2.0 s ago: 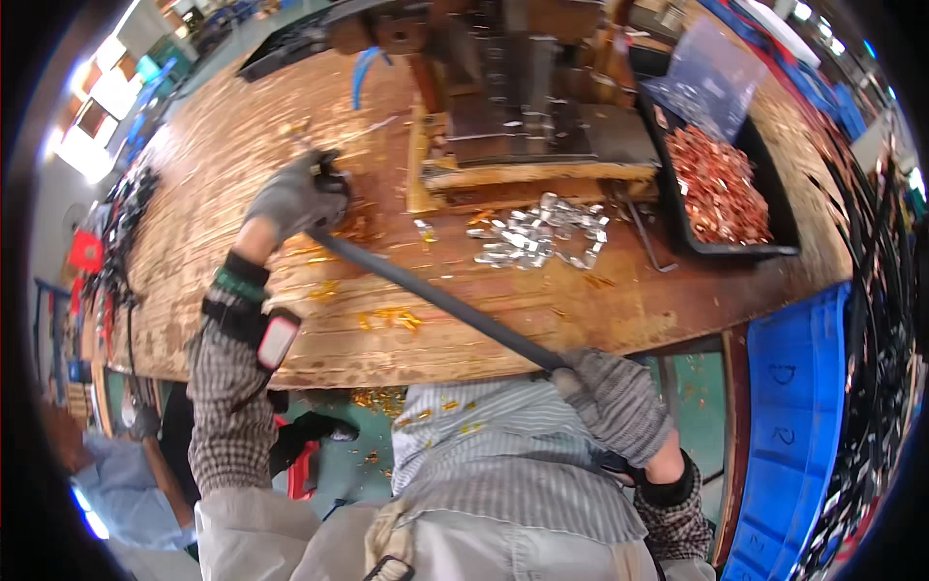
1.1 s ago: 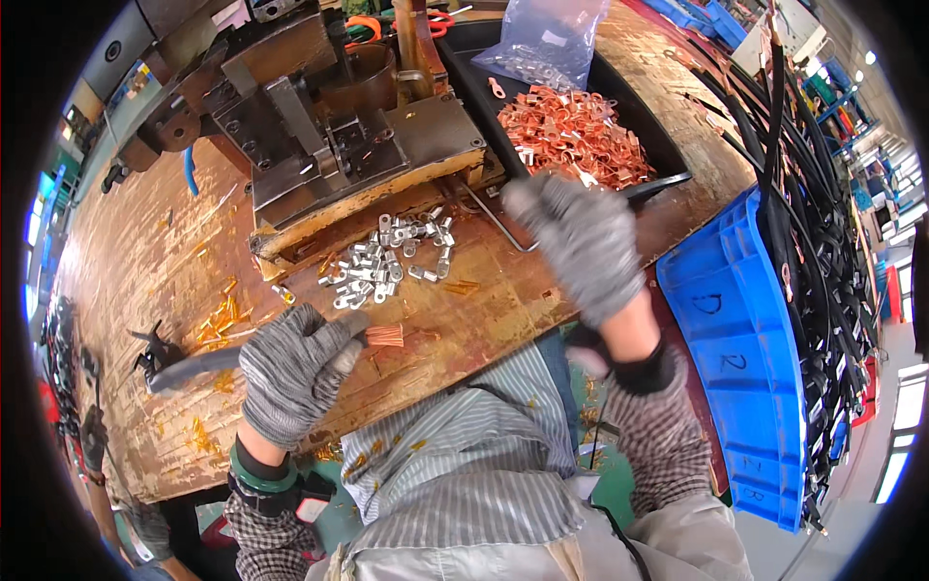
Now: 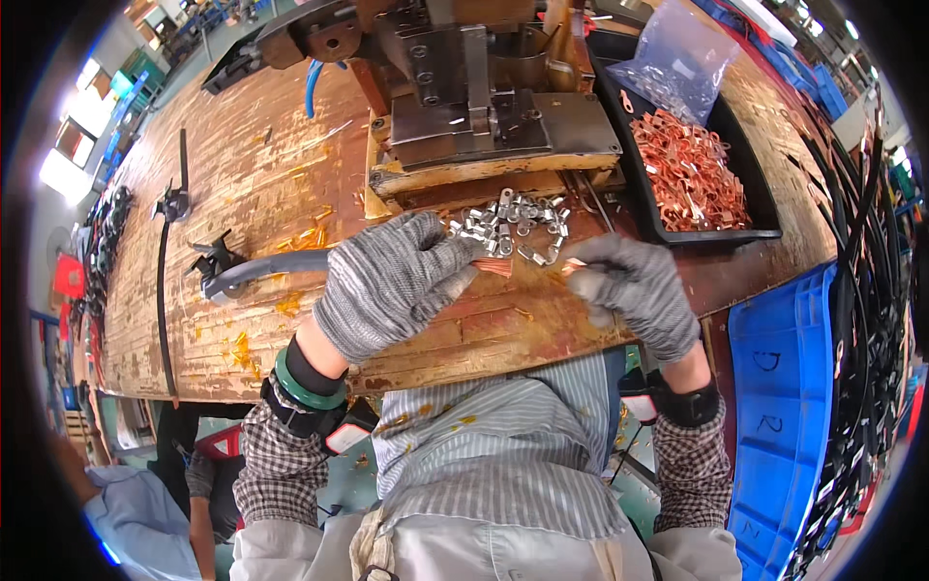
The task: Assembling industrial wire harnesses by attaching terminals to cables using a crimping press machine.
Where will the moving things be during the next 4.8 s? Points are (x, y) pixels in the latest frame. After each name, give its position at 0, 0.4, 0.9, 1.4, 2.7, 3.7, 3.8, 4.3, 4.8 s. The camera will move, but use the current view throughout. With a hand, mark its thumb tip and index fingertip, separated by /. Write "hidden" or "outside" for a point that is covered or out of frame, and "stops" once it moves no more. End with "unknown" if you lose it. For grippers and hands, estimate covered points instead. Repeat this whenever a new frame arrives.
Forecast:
thick black cable assembly with grey ring: (218, 267) (220, 273) (221, 276) (219, 289) (203, 264) (212, 264) (217, 256) (430, 149) (417, 130)
copper ring terminal: (573, 266) (507, 277) (508, 274) (499, 291) (503, 269) (477, 237) (478, 212) (494, 145) (484, 122)
left hand: (458, 276)/(467, 252) (457, 274)/(472, 258) (454, 277)/(472, 257) (453, 295)/(466, 267) (225, 270)/(188, 229) (399, 250)/(401, 235) (393, 230)/(395, 216) (392, 160)/(393, 159) (370, 138)/(383, 134)
right hand: (581, 277)/(578, 256) (527, 281)/(505, 265) (527, 273)/(503, 262) (520, 291)/(493, 274) (524, 271)/(513, 259) (503, 229)/(490, 221) (505, 205)/(491, 196) (533, 133)/(514, 121) (516, 108)/(507, 100)

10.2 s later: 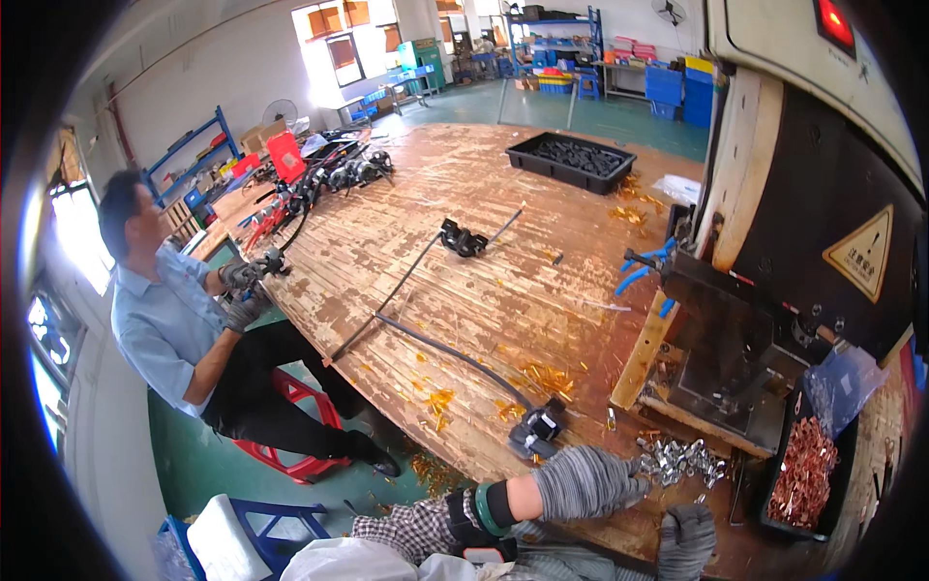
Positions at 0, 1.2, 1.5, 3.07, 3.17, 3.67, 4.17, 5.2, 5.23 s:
thick black cable assembly with grey ring: (537, 430) (547, 420) (554, 415) (546, 404) (554, 408) (537, 420) (541, 421) (555, 424) (557, 422)
left hand: (625, 494)/(637, 485) (620, 478)/(633, 461) (625, 480)/(640, 463) (584, 482)/(600, 458) (545, 452)/(550, 432) (503, 430)/(507, 417) (524, 456)/(519, 413) (460, 425)/(454, 411) (469, 429)/(464, 416)
right hand: (675, 517)/(682, 507) (648, 484)/(647, 474) (651, 483)/(648, 473) (649, 484)/(653, 475) (651, 483)/(655, 474) (651, 483)/(655, 475) (654, 484)/(658, 476) (656, 492)/(654, 476) (657, 492)/(656, 476)

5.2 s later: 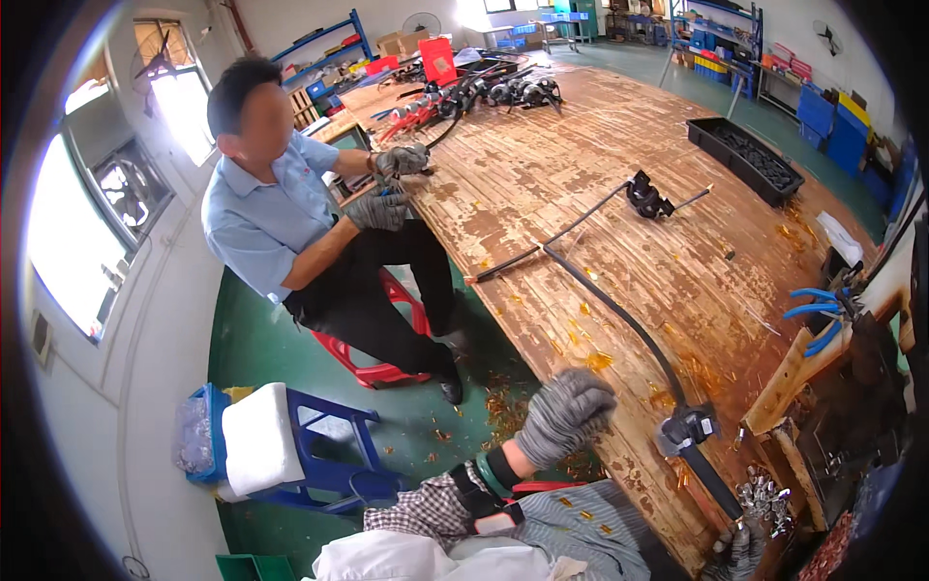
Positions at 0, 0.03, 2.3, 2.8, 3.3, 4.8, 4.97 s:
thick black cable assembly with grey ring: (685, 431) (687, 431) (705, 445) (753, 412) (776, 396) (744, 372) (746, 379)
silver lug terminal: (742, 524) (741, 524) hidden (812, 481) (830, 459) hidden (811, 445)
left hand: (604, 404)/(608, 388) (610, 410)/(614, 396) (716, 426)/(728, 412) (739, 419)/(745, 373) (758, 390)/(757, 351) (755, 392)/(751, 356) (756, 394)/(754, 361)
right hand: (738, 533)/(744, 518) (739, 534)/(744, 518) (783, 535)/(781, 528) (820, 497)/(823, 485) (835, 473)/(838, 464) (850, 520)/(846, 516) (840, 535)/(836, 528)

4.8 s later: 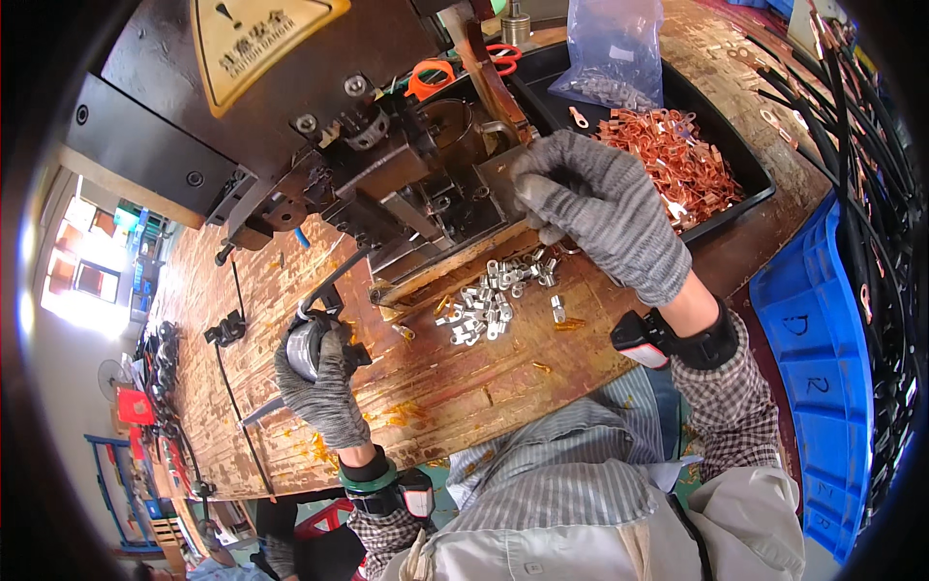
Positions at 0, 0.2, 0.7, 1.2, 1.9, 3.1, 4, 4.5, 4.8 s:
thick black cable assembly with grey ring: (309, 346) (307, 354) (388, 408) (412, 481) hidden hidden hidden hidden hidden
thin black cable assembly with grey ring: (226, 330) (226, 330) (226, 330) (226, 330) hidden (247, 320) (375, 422) (366, 358) (372, 366)
silver lug terminal: hidden (441, 222) (514, 367) hidden hidden hidden hidden hidden hidden
left hand: (331, 334)/(303, 328) (325, 341)/(298, 337) (392, 407)/(350, 384) (390, 479)/(379, 469) (480, 473)/(450, 454) (243, 377)/(244, 379) (264, 443)/(253, 426) (429, 425)/(418, 377) (466, 402)/(458, 364)
right hand: (530, 184)/(526, 187) (547, 206)/(539, 208) (518, 288)/(511, 263) (407, 485)/(425, 460) unknown

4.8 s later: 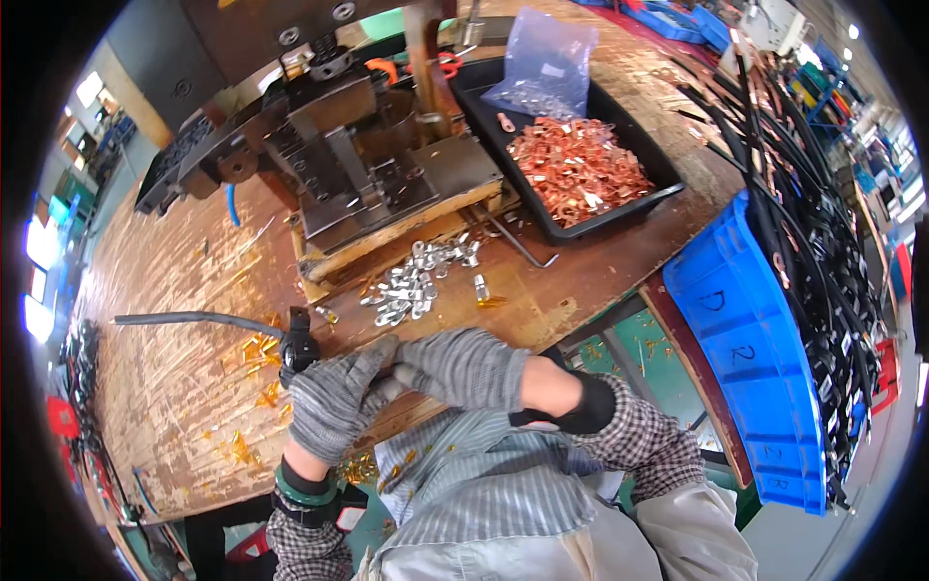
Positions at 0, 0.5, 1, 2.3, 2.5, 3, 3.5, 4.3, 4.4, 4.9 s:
thin black cable assembly with grey ring: (298, 352) (283, 356) (272, 355) (297, 325) (300, 327) (307, 333) (313, 338) (251, 357) (248, 338) (229, 301)
silver lug terminal: hidden hidden hidden hidden hidden hidden hidden (416, 272) (418, 244) (374, 196)
left hand: (396, 386)/(387, 344) (395, 371)/(390, 350) (385, 328)/(383, 309) (364, 332)/(360, 306) (362, 331)/(345, 287) (382, 330)/(364, 308) (275, 352)/(240, 321) (290, 358)/(247, 327) (288, 339)/(239, 308) (250, 308)/(219, 299)
right hand: (405, 376)/(408, 362) (435, 359)/(435, 335) (469, 279)/(472, 257) (402, 315)/(382, 305) (389, 306)/(380, 297) (381, 321)/(371, 309) (387, 324)/(379, 319) (436, 269)/(422, 260) (436, 240)/(426, 229) (404, 181)/(399, 174)

